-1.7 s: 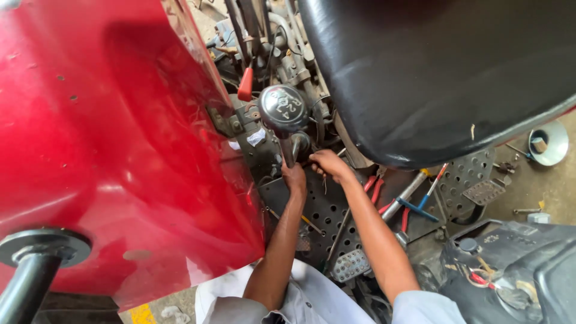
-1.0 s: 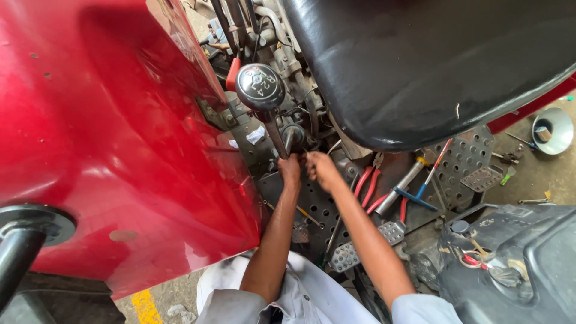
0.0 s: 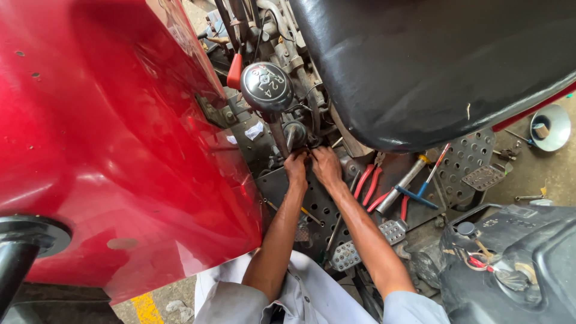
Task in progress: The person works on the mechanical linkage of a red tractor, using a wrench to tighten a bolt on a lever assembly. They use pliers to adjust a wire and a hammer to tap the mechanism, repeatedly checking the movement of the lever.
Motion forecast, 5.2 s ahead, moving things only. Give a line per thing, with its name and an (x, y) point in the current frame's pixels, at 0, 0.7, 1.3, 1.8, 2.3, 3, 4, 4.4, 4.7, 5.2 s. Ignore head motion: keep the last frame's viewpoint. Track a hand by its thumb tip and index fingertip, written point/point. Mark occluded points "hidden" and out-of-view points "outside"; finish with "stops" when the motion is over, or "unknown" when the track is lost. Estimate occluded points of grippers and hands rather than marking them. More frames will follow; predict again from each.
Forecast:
left hand: (304, 152)/(306, 149) (302, 150)/(304, 148) (302, 150)/(304, 149) (302, 152)/(303, 150) (295, 152)/(301, 151) (285, 157)/(284, 154) (296, 163)/(295, 160) (300, 161)/(298, 159) stops
right hand: (313, 156)/(313, 153) (313, 152)/(313, 150) (317, 154)/(313, 149) (313, 153)/(313, 151) (307, 150)/(306, 154) (297, 155)/(294, 154) (305, 156)/(307, 155) (311, 151)/(311, 148) (310, 151)/(311, 150) (308, 147)/(310, 149)

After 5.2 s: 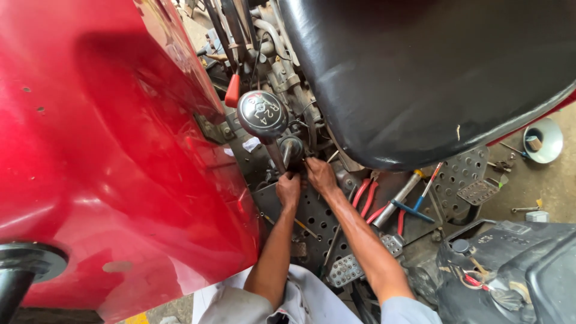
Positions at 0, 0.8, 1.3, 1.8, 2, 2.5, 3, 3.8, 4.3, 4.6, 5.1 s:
small open-end wrench with yellow band: (307, 162) hidden hidden (320, 204) (325, 207) (320, 210) stops
ring spanner with yellow band: (302, 226) (302, 226) (302, 226) (302, 226) (309, 214) (327, 181) (321, 168) (322, 155) (303, 150) (306, 153) (318, 159)
left hand: (296, 171)/(298, 173) (295, 172)/(299, 175) (295, 173)/(300, 176) (291, 179)/(295, 176) (287, 179)/(291, 174) (294, 172)/(296, 168) (296, 168)/(299, 162) (302, 167)/(299, 157) (298, 169)/(301, 158) (294, 165)/(298, 161) (296, 163)/(298, 160)
right hand: (305, 161)/(307, 162) (305, 165)/(306, 164) (311, 186)/(313, 189) (317, 212)/(323, 206) (301, 225)/(302, 217) (331, 179)/(331, 176) (325, 167)/(325, 164) (329, 153)/(328, 151) (298, 153)/(299, 152) (300, 156)/(301, 155) (326, 153)/(323, 153)

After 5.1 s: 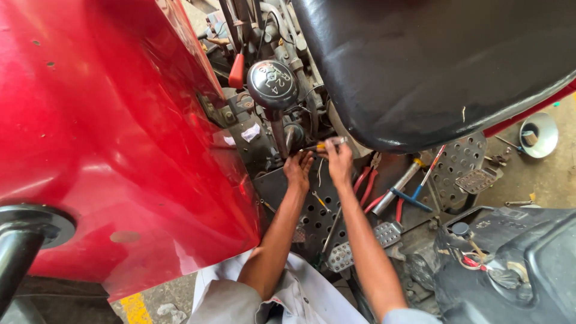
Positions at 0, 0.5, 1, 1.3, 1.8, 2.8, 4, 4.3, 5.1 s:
ring spanner with yellow band: (322, 146) (326, 155) (327, 154) (324, 149) (323, 175) (317, 243) stops
red-handled combination pliers: (369, 176) (369, 176) (369, 176) (369, 176) (369, 176) (371, 179) (317, 192) (308, 185) (306, 183)
left hand: (299, 152)/(301, 149) (298, 153)/(300, 150) (299, 155)/(301, 147) (302, 156)/(305, 148) (301, 161)/(306, 157) (305, 190)/(306, 184) (308, 201)/(303, 193) (301, 198)/(294, 186) (303, 196)/(294, 182)
right hand: (330, 141)/(328, 141) (334, 154)/(331, 155) (335, 154)/(331, 154) (317, 146)/(313, 146) (327, 165)/(325, 169) (362, 177)/(388, 168) (314, 191)/(306, 188) (304, 195)/(299, 182) (305, 187)/(294, 182)

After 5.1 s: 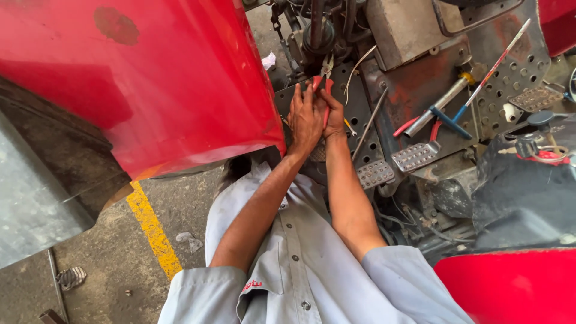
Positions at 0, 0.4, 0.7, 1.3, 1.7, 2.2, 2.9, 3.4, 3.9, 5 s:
small open-end wrench with yellow band: (348, 126) (348, 126) (348, 126) (348, 126) (348, 126) (348, 126) (348, 126) (348, 126) (348, 107) hidden
red-handled combination pliers: (323, 86) (321, 83) (323, 86) (325, 81) (320, 80) (320, 83) (405, 97) (402, 94) (399, 86) (399, 86)
left hand: (318, 102)/(309, 85) (311, 104)/(306, 87) (307, 103)/(304, 89) (312, 101)/(305, 79) (311, 92)/(298, 81) (307, 92)/(298, 85) (326, 116)/(324, 107) (389, 40)/(396, 25) outside outside
right hand: (321, 93)/(309, 86) (304, 95)/(305, 98) (314, 93)/(323, 91) (322, 88)/(311, 80) (314, 81)/(307, 84) (310, 87)/(307, 91) (388, 107)/(416, 95) (383, 105)/(414, 88) (347, 111)/(350, 108) (332, 47)/(333, 49)

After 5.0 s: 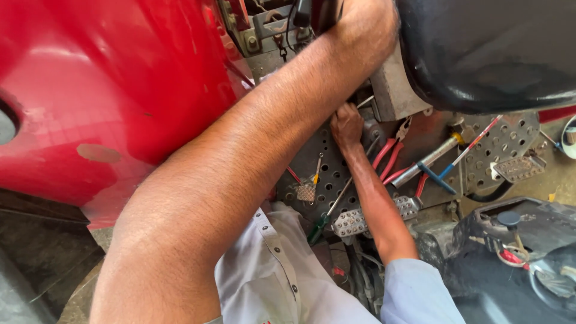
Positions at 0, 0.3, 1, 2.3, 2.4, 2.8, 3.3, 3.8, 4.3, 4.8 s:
left hand: (374, 46)/(371, 39) (373, 45)/(371, 38) (372, 41)/(369, 36) (372, 36)/(370, 32) (372, 36)/(370, 32) (373, 34)/(370, 32) (373, 34)/(370, 33) (371, 32)/(369, 32) (378, 33)/(374, 33) (561, 106)/outside

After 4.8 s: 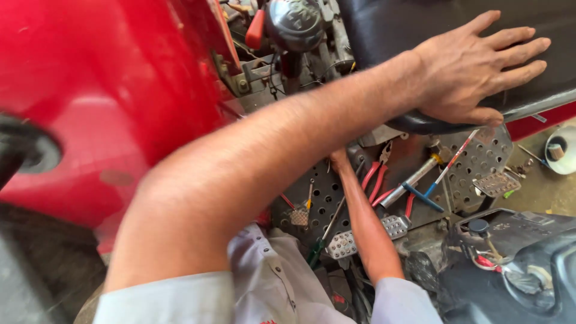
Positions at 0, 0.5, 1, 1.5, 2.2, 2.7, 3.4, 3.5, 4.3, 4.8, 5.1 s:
small open-end wrench with yellow band: (324, 150) (327, 154) (330, 158) (332, 161) (324, 156) (328, 159) (322, 156) (322, 157) (314, 163) stops
left hand: (493, 125)/(542, 64) (465, 140)/(525, 106) (451, 161)/(504, 143) (436, 181)/(446, 176) (450, 181)/(457, 172) (445, 183)/(452, 177) (443, 183)/(454, 184) (443, 182)/(455, 183) (441, 179)/(461, 185) (443, 176)/(465, 184) (444, 179)/(457, 180)
right hand: (323, 136)/(319, 136) (309, 128)/(312, 123) (327, 163)/(331, 151) (338, 162)/(328, 159) (328, 153)/(321, 151) (329, 155)/(321, 151) (322, 153)/(319, 153) (319, 152)/(319, 151) (310, 162)/(313, 157) (320, 166)/(314, 157) (320, 162)/(314, 159)

